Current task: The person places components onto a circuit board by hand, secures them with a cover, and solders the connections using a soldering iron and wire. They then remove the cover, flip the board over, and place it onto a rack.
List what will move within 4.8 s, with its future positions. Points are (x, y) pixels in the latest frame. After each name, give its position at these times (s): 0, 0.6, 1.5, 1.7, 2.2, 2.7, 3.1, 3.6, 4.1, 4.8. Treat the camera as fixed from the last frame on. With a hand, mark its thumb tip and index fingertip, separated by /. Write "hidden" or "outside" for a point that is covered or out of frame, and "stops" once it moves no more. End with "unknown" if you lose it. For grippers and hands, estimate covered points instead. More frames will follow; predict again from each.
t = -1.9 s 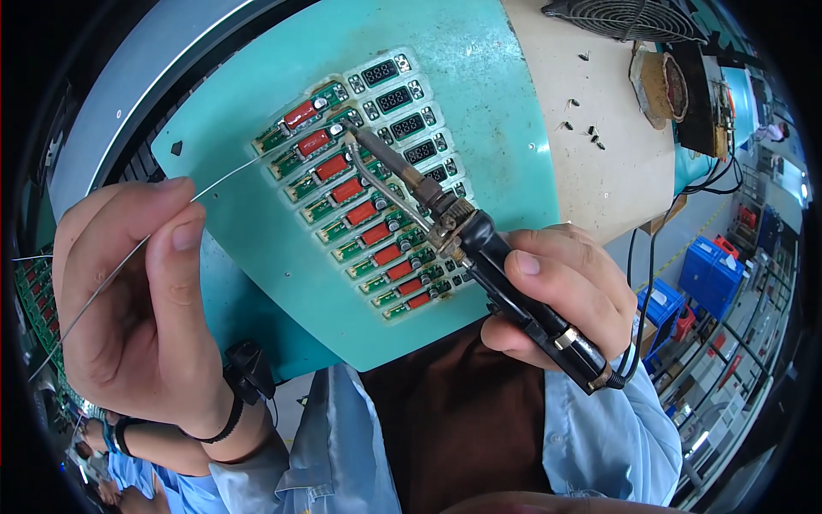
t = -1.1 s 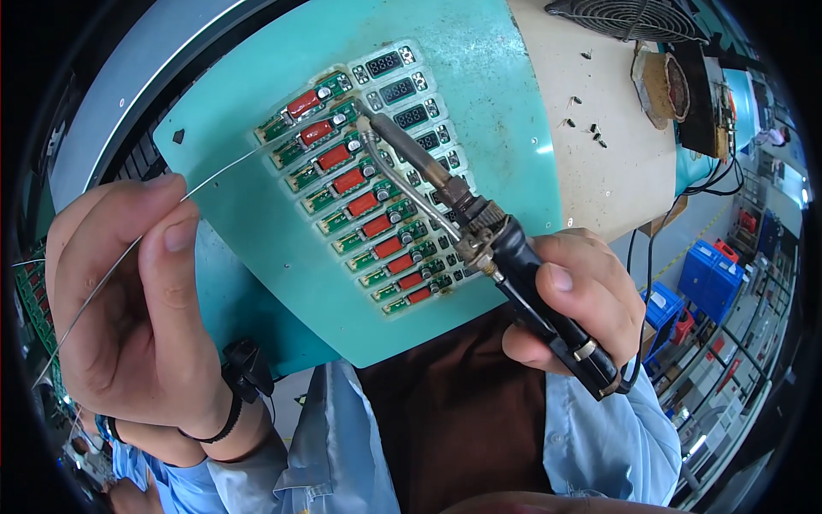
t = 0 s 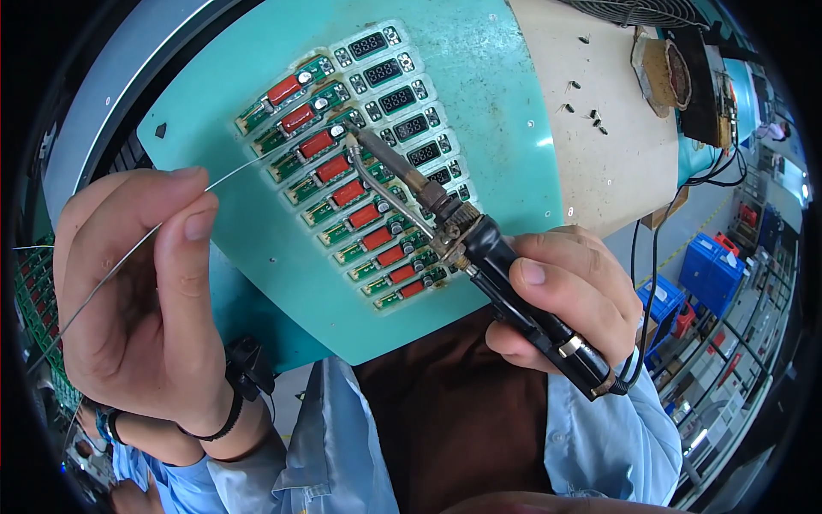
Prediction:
black-handled soldering iron: (485, 247) (504, 264) (493, 269) (491, 268) (504, 287) (503, 287) (512, 293) (512, 308) (508, 303) (504, 302)
thin silver solder wire: hidden (147, 260) (172, 256) (167, 258) (180, 282) (194, 273) (187, 277) (205, 304) (217, 293) (224, 297)
right hand: (477, 353)/(519, 259) (487, 366)/(536, 279) (484, 339)/(519, 289) (482, 339)/(516, 290) (491, 377)/(529, 301) (491, 379)/(528, 299) (496, 388)/(534, 307) (504, 401)/(541, 324) (498, 392)/(535, 318) (493, 393)/(530, 320)

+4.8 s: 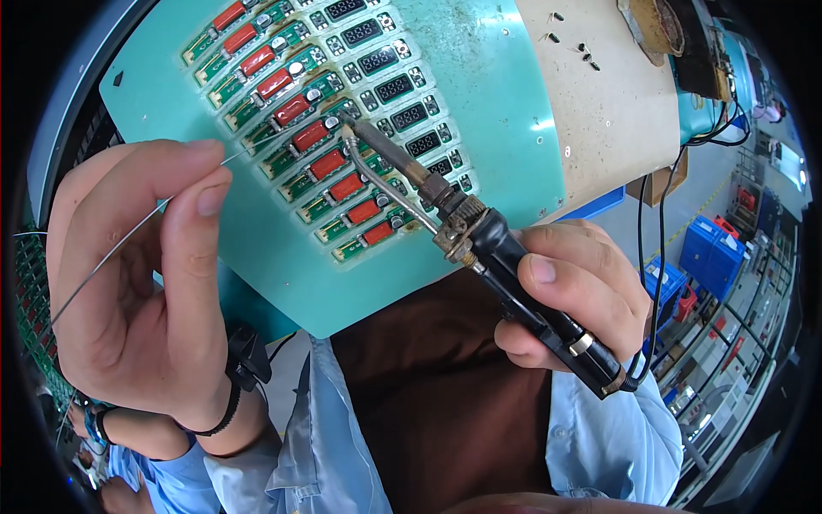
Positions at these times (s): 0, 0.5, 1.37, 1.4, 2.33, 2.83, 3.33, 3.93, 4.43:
black-handled soldering iron: (492, 238) (518, 256) (501, 259) (500, 257) (513, 280) (503, 261) (500, 257) (498, 259) (552, 265)
thin silver solder wire: (152, 228) (158, 232) (175, 238) (174, 239) (186, 272) (159, 249) (164, 241) (164, 236) (146, 288)
right hand: (485, 361)/(527, 257) (507, 373)/(551, 272) (499, 360)/(533, 279) (498, 360)/(533, 279) (506, 350)/(536, 306) (494, 342)/(530, 290) (493, 342)/(526, 284) (491, 337)/(520, 285) (533, 345)/(578, 290)

